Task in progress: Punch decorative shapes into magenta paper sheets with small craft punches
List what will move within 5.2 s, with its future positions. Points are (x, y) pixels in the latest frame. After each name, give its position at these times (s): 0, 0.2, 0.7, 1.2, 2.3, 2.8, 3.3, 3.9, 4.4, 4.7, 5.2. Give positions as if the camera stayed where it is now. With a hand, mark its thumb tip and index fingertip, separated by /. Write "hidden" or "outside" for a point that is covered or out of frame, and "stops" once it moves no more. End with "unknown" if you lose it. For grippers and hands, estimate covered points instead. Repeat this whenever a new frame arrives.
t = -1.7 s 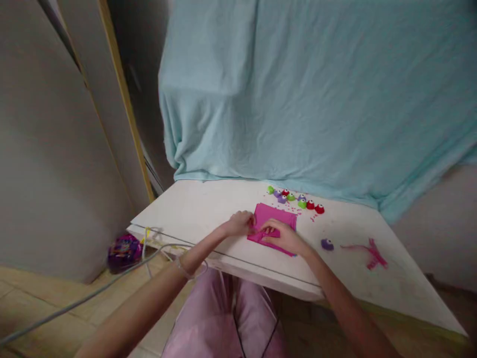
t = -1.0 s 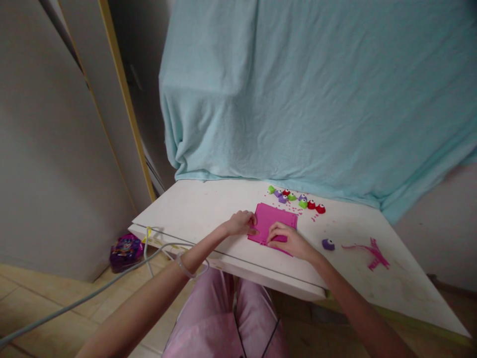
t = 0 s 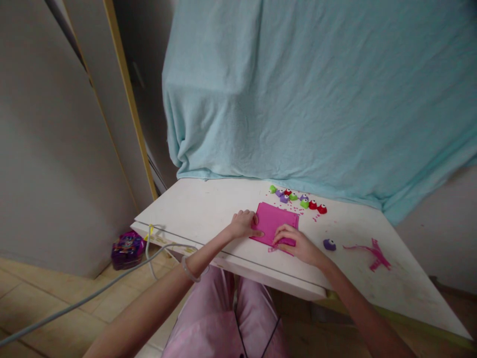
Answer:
punched magenta paper strip: (274, 247) (274, 241) (274, 248) (288, 254) (295, 256) (304, 267) (310, 272) (382, 240) (383, 255) hidden hidden
left hand: (264, 236)/(256, 224) (265, 235)/(256, 224) (268, 234)/(256, 224) (268, 237)/(268, 232) (277, 262)/(283, 244) (276, 262)/(282, 244) (277, 263)/(284, 244) (278, 262)/(281, 241) (276, 262)/(280, 244) (290, 248)/(293, 238) (298, 253)/(293, 237)
right hand: (279, 245)/(275, 244) (278, 244)/(274, 236) (280, 244)/(279, 245) (287, 246)/(281, 235) (292, 248)/(286, 243) (298, 250)/(295, 253) (304, 255)/(302, 259) (392, 252)/(389, 244) (405, 267)/(415, 264) (397, 267)/(393, 263) (397, 267)/(390, 264)

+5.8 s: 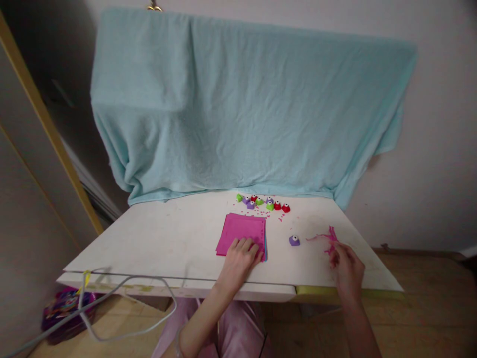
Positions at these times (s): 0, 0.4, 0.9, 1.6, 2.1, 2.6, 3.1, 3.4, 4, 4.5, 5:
left hand: (262, 252)/(258, 253) (256, 254)/(257, 253) (229, 240)/(231, 240) (235, 251)/(236, 241) (238, 245)/(238, 247) (238, 245)/(235, 247) (239, 244)/(235, 246) (239, 244)/(235, 245) (238, 244)/(235, 246) (238, 245)/(236, 246) (237, 245)/(244, 236)
right hand: (337, 245)/(334, 246) (335, 244)/(331, 244) (290, 250)/(287, 239) (252, 248)/(252, 250) (252, 246)/(253, 250) (251, 245)/(253, 247) stops

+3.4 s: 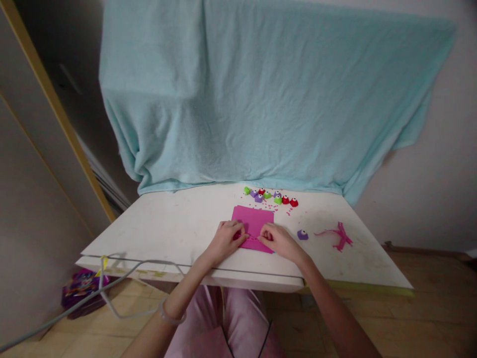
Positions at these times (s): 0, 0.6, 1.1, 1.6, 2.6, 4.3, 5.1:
left hand: (248, 236)/(245, 237) (247, 236)/(245, 238) (248, 237)/(245, 238) (247, 237)/(253, 228) (226, 233)/(226, 221) unknown

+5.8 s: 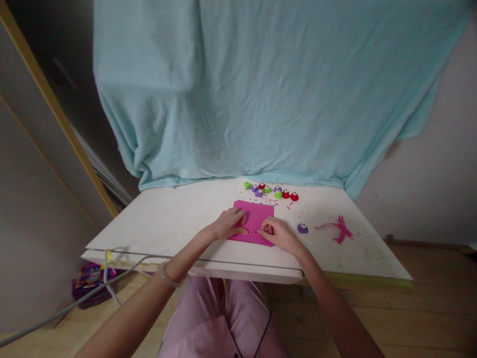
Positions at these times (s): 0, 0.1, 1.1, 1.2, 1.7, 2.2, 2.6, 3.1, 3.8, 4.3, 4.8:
left hand: (248, 232)/(242, 224) (244, 232)/(239, 224) (252, 252)/(258, 235) (252, 252)/(258, 236) (255, 255)/(258, 236) (258, 256)/(260, 236) (256, 254)/(261, 237) (258, 256)/(259, 236) (250, 255)/(255, 236) (243, 252)/(248, 235) (231, 252)/(235, 233)
right hand: (262, 231)/(265, 233) (262, 231)/(265, 233) (265, 231)/(266, 232) (266, 232)/(267, 232) (268, 231)/(267, 231) (268, 248)/(256, 235) (277, 248)/(264, 236) (283, 248)/(273, 235) (270, 249)/(261, 236) stops

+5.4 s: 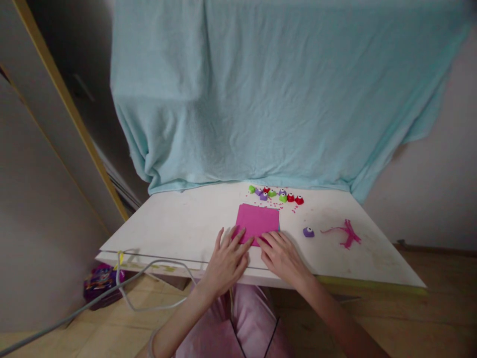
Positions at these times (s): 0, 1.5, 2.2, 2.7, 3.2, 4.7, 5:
left hand: (248, 255)/(255, 237) (242, 255)/(249, 238) (234, 252)/(241, 236) (234, 251)/(241, 235) (234, 251)/(240, 235) (264, 255)/(262, 229) (263, 253)/(262, 229)
right hand: (265, 250)/(256, 240) (281, 255)/(273, 246) (265, 248)/(259, 237) (272, 253)/(263, 242) (282, 257)/(273, 245) stops

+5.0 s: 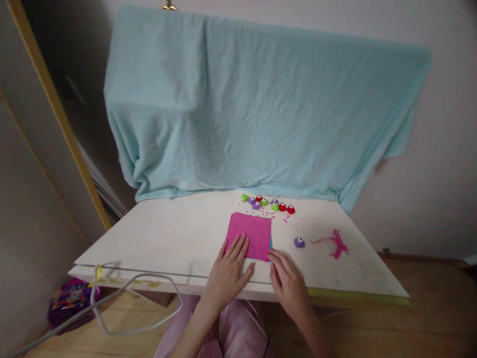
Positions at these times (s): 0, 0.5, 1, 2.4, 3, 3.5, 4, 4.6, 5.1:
right hand: (276, 268)/(267, 255) (276, 269)/(267, 255) (276, 269)/(267, 255) (278, 256)/(271, 241) (241, 246)/(240, 241) (238, 247)/(237, 242) (234, 246)/(234, 245) stops

